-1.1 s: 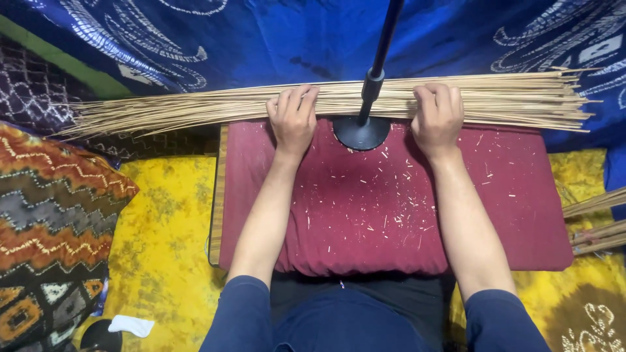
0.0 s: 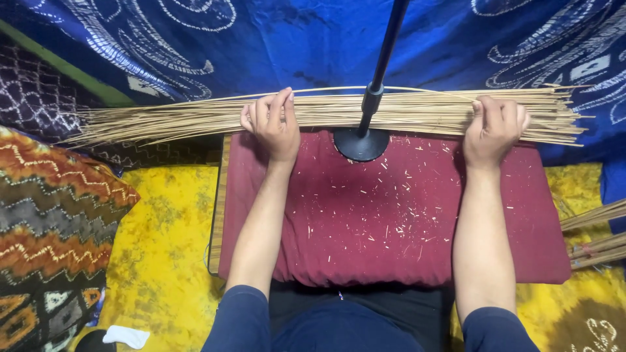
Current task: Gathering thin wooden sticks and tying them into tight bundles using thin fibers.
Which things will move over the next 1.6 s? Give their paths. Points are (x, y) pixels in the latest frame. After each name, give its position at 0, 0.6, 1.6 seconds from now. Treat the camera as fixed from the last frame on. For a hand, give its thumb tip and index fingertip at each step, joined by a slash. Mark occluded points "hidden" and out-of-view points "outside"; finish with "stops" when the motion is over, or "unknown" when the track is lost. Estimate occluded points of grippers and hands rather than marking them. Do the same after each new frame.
single thin wooden stick: (391, 88) (459, 45) (486, 69)
left hand: (292, 95)/(289, 89) (305, 102)/(296, 86) (366, 144)/(371, 138)
right hand: (477, 99)/(476, 100) (471, 92)/(464, 90) (433, 127)/(423, 125)

